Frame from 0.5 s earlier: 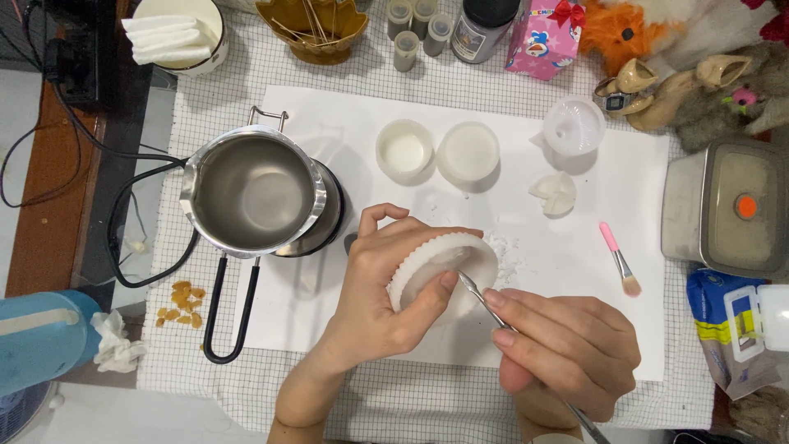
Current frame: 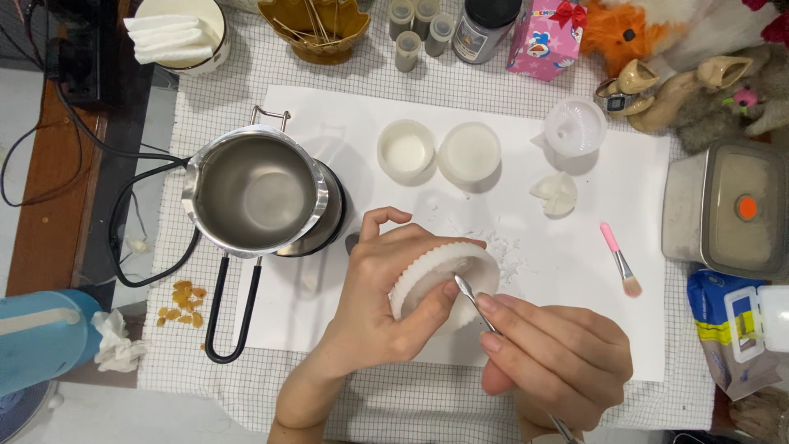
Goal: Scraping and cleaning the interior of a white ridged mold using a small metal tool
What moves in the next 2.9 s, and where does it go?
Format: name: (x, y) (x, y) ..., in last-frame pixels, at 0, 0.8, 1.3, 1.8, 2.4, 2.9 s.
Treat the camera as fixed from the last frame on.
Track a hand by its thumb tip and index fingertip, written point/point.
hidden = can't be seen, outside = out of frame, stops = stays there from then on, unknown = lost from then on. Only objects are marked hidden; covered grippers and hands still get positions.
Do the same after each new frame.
white ridged mold: (445, 284) (441, 281) (441, 280) (443, 282) (456, 276) (440, 269)
thin metal scraping tool: (520, 365) (524, 363) (515, 365) (519, 364) (609, 348) (528, 358)
left hand: (454, 288)/(481, 259) (452, 285)/(477, 254) (452, 280)/(472, 253) (455, 284)/(470, 259) (464, 280)/(491, 254) (454, 270)/(467, 246)
right hand: (486, 372)/(489, 338) (499, 382)/(495, 345) (480, 368)/(484, 337) (481, 364)/(486, 334) (543, 320)/(516, 292) (490, 357)/(492, 325)

